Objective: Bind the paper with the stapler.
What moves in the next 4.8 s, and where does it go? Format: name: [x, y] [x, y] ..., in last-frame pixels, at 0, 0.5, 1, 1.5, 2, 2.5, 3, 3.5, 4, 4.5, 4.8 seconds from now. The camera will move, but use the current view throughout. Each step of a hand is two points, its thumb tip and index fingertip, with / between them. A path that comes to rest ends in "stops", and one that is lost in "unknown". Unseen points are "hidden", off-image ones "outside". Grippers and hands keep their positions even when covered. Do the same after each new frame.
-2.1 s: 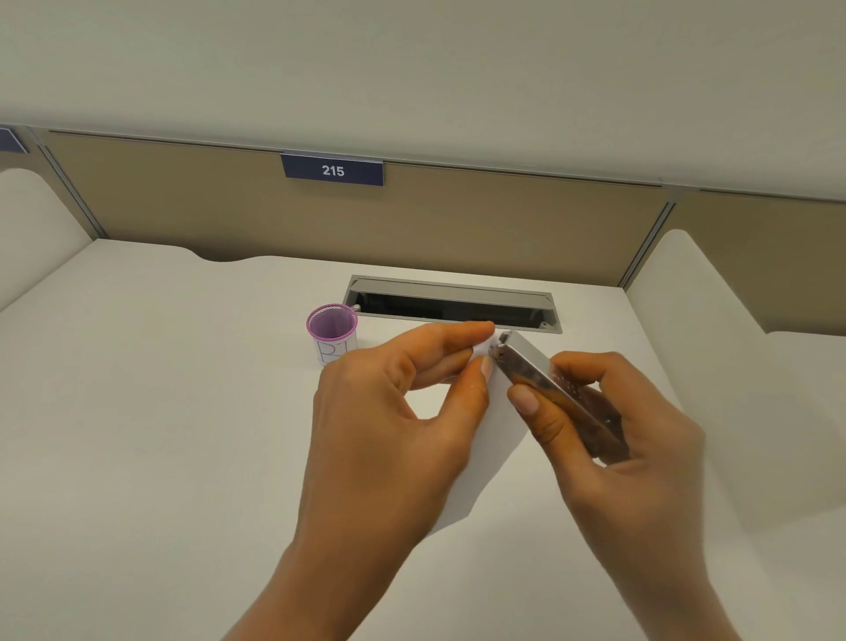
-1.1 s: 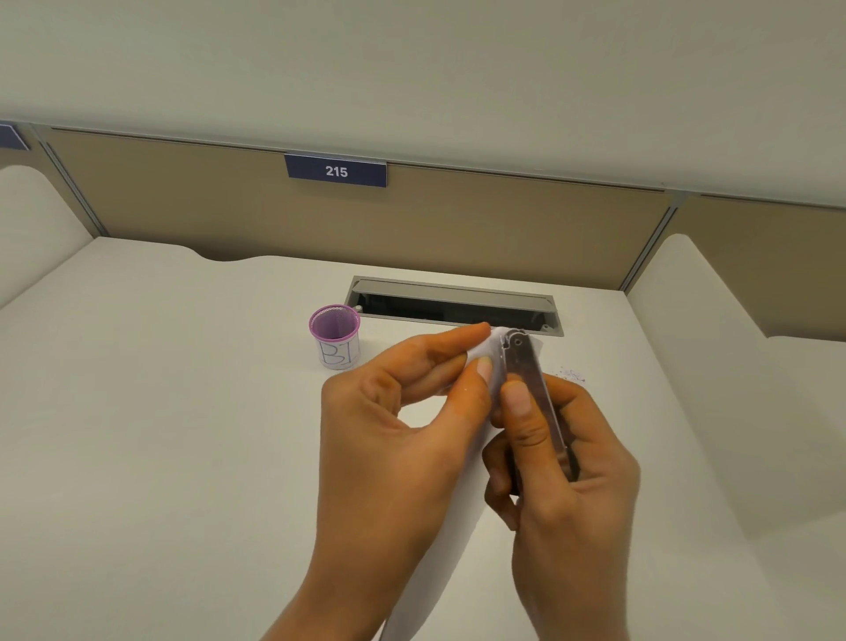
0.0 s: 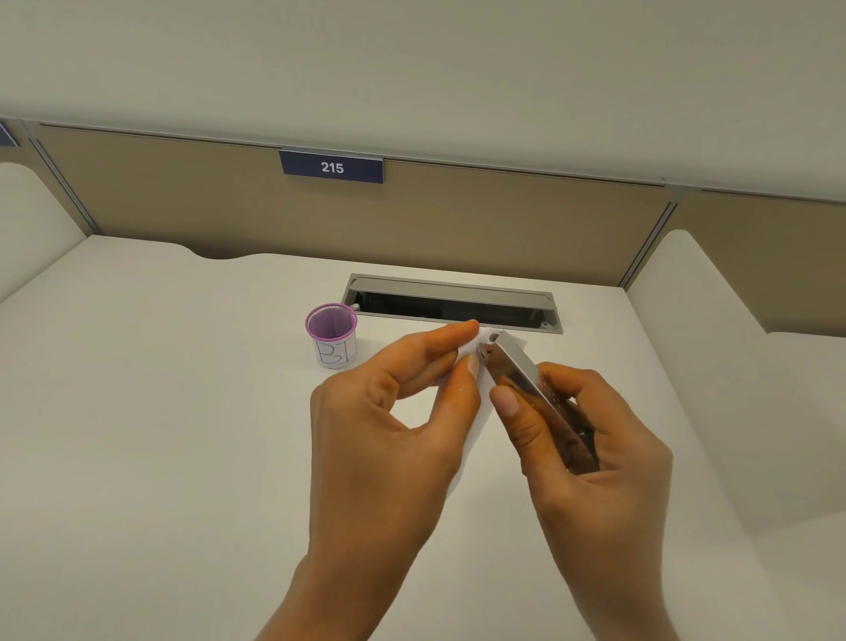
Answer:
white printed paper sheets: [465, 443] [442, 504] [428, 437] [420, 398] [419, 369] [423, 364] [418, 366] [433, 364] [455, 385] [450, 426] [475, 442]
small metal stapler: [541, 399] [518, 393] [541, 352] [511, 368] [500, 373] [499, 372] [506, 316] [522, 318] [534, 327] [541, 355] [553, 364]
left hand: [501, 366]/[492, 314] [477, 365]/[481, 334] [434, 349]/[435, 319] [427, 330]/[422, 302] [430, 315]/[422, 288] [434, 315]/[426, 287] [434, 308]/[428, 282] [465, 302]/[458, 262] [486, 317]/[487, 281] [488, 349]/[504, 327] [493, 361]/[513, 337]
right hand: [499, 394]/[516, 374] [527, 385]/[488, 401] [539, 342]/[522, 355] [501, 366]/[504, 368] [502, 375]/[504, 377] [502, 372]/[507, 370] [501, 314]/[500, 308] [499, 337]/[492, 307] [528, 339]/[522, 300] [536, 368]/[514, 332] [540, 380]/[523, 348]

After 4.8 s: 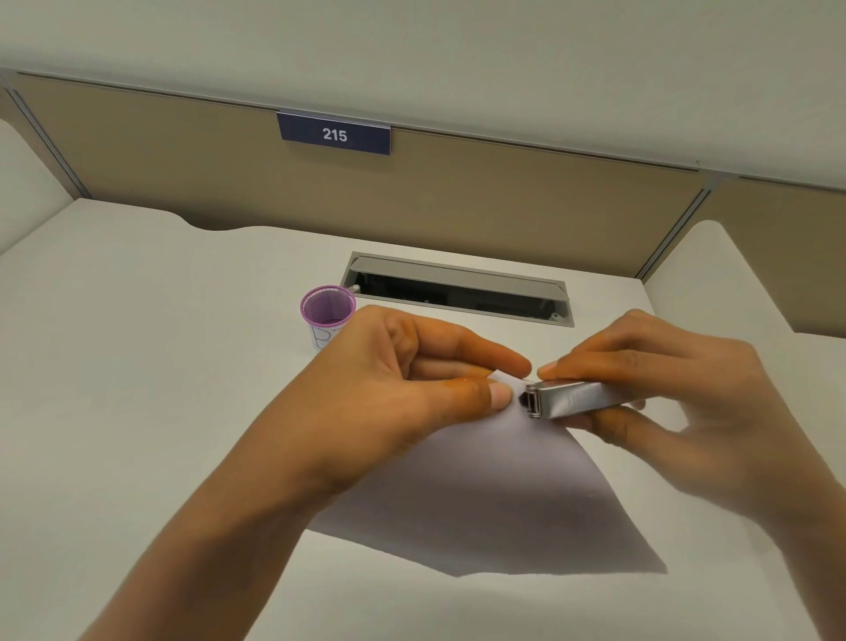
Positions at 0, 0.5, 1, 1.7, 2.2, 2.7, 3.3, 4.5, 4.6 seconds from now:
white printed paper sheets: [482, 496] [483, 493] [470, 488] [472, 503] [506, 532] [480, 496] [502, 557] [414, 395] [412, 382]
small metal stapler: [582, 397] [614, 389] [605, 395] [587, 406] [604, 404] [596, 409] [603, 429] [524, 359] [519, 354]
left hand: [509, 394]/[536, 365] [511, 398]/[533, 362] [538, 401]/[551, 360] [525, 409]/[551, 388] [527, 408]/[552, 384] [522, 420]/[550, 397] [531, 436]/[554, 412] [441, 339]/[450, 322] [436, 334]/[446, 317]
right hand: [563, 414]/[545, 375] [589, 411]/[573, 374] [594, 430]/[569, 382] [573, 432]/[544, 398] [590, 439]/[565, 404] [583, 439]/[555, 408] [588, 449]/[570, 404] [515, 355]/[520, 354] [513, 350]/[519, 350]

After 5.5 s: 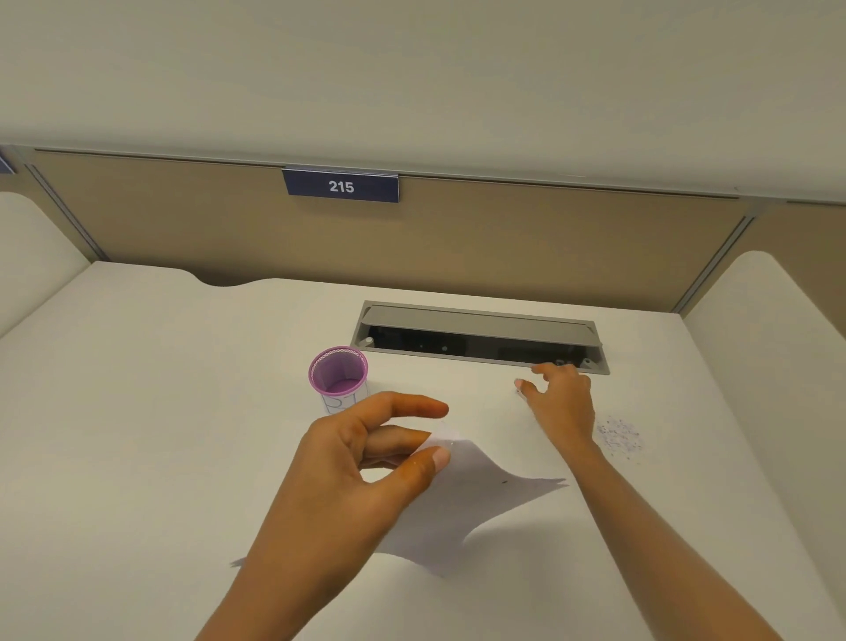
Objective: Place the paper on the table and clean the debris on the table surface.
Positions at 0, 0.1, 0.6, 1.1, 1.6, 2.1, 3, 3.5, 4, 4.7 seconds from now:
white printed paper sheets: [430, 515] [438, 521] [455, 615] outside outside outside hidden hidden hidden hidden
left hand: [446, 450]/[449, 414] [453, 453]/[454, 420] [500, 505]/[494, 454] outside outside outside unknown
right hand: [522, 374]/[539, 367] [527, 364]/[537, 357] [569, 523]/[521, 472] outside outside outside unknown

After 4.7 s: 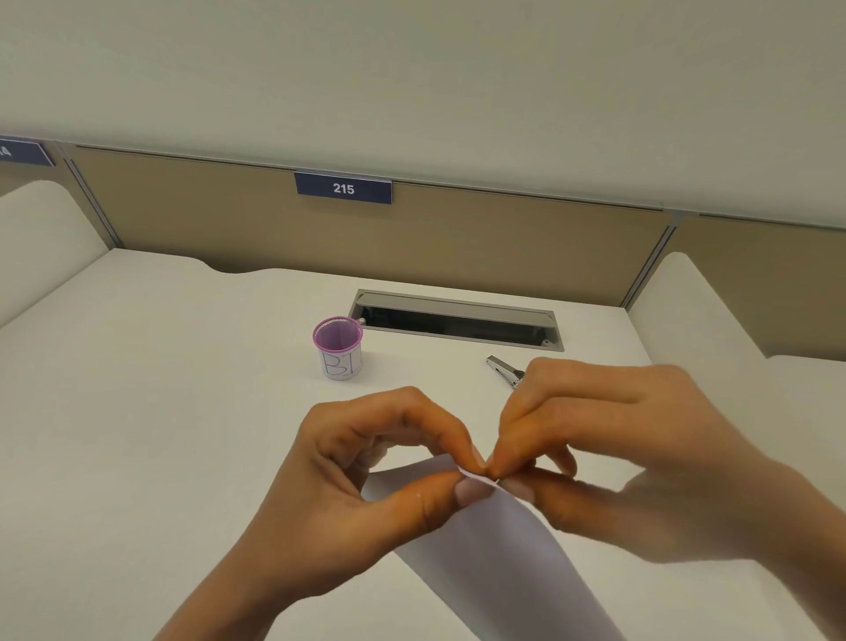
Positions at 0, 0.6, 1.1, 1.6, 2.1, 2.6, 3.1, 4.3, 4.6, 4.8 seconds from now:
white printed paper sheets: [489, 555] [455, 552] [453, 514] [438, 480] [428, 459] [430, 458] [464, 470] [448, 427] [451, 419] [446, 411]
left hand: [489, 474]/[486, 466] [455, 480]/[457, 473] [412, 450]/[423, 435] unknown
right hand: [502, 484]/[487, 476] [531, 442]/[526, 444] [557, 406]/[553, 412] [618, 470]/[617, 471] [600, 449]/[592, 455] [556, 487]/[543, 462] [569, 485]/[559, 463] [449, 534]/[472, 461] [497, 476]/[458, 435] [500, 436]/[483, 417]

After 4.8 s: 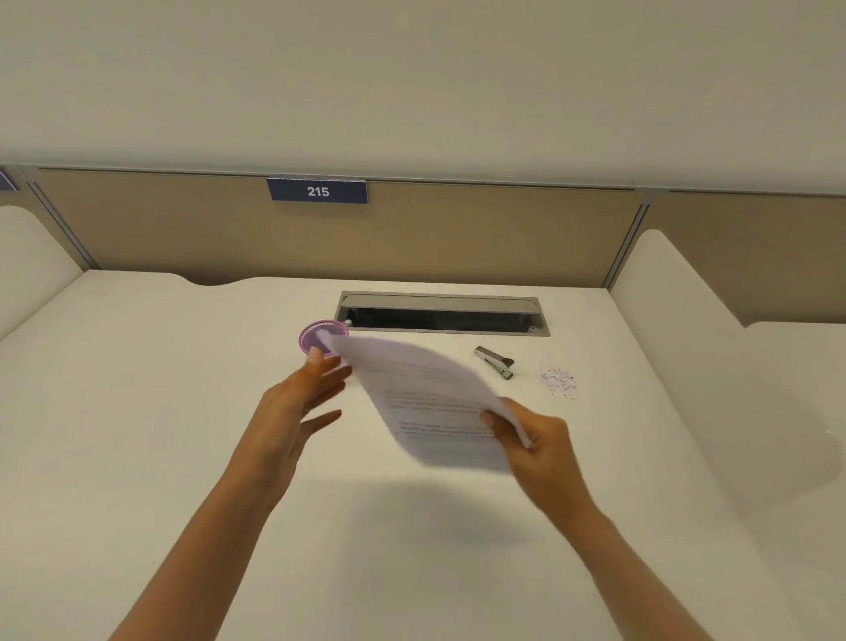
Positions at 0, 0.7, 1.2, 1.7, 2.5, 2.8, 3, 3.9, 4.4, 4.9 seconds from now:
white printed paper sheets: [434, 403] [463, 444] [458, 470] [432, 492] [398, 441] [392, 438] [390, 440] [396, 493] [382, 544] [379, 564]
small metal stapler: [494, 362] [494, 362] [494, 362] [494, 362] [494, 362] [490, 358] [489, 348] [488, 400] [470, 443] [479, 469]
left hand: [324, 355]/[346, 356] [392, 443]/[412, 427] [378, 380]/[396, 373] [392, 393]/[408, 394] [381, 390]/[396, 397] [383, 397]/[397, 401] [381, 397]/[396, 401] [400, 426]/[411, 447] [394, 458]/[407, 475] [414, 470]/[424, 498]
right hand: [488, 423]/[470, 406] [506, 468]/[494, 449] [505, 478]/[491, 472] [477, 543]/[464, 527] [486, 351]/[497, 336] [486, 354]/[491, 341] [485, 342]/[490, 340] [496, 396]/[485, 376] [480, 455]/[468, 442] [474, 486]/[462, 442]

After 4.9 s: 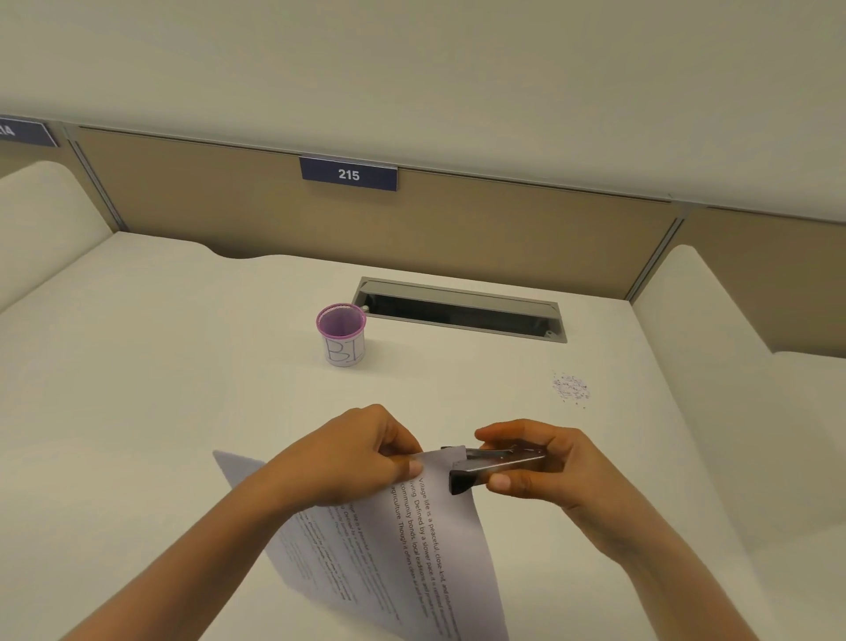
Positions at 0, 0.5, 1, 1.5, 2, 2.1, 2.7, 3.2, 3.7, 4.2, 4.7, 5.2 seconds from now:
white printed paper sheets: [383, 549] [395, 565] [398, 566] [403, 570] [409, 570] [411, 571] [387, 565] [378, 522] [356, 478] [326, 432] [315, 426] [288, 417]
small metal stapler: [492, 467] [481, 523] [502, 492] [503, 493] [499, 495] [499, 494] [472, 495] [514, 446] [487, 393] [478, 357] [475, 353] [471, 347]
left hand: [426, 460]/[434, 488] [437, 485]/[447, 509] [438, 481]/[439, 513] [449, 475]/[450, 506] [454, 478]/[449, 494] [452, 479]/[445, 494] [439, 487]/[435, 492] [408, 440]/[404, 454] [360, 407]/[360, 424] [311, 377]/[313, 391] [304, 362]/[305, 378] [240, 354]/[252, 364]
right hand: [486, 482]/[477, 438] [485, 538]/[463, 512] [474, 522]/[464, 489] [471, 526]/[467, 492] [467, 524]/[469, 496] [466, 524]/[469, 496] [447, 513]/[462, 504] [486, 449]/[490, 436] [472, 406]/[487, 395] [473, 367]/[483, 354] [464, 363]/[468, 346] [369, 429]/[358, 413]

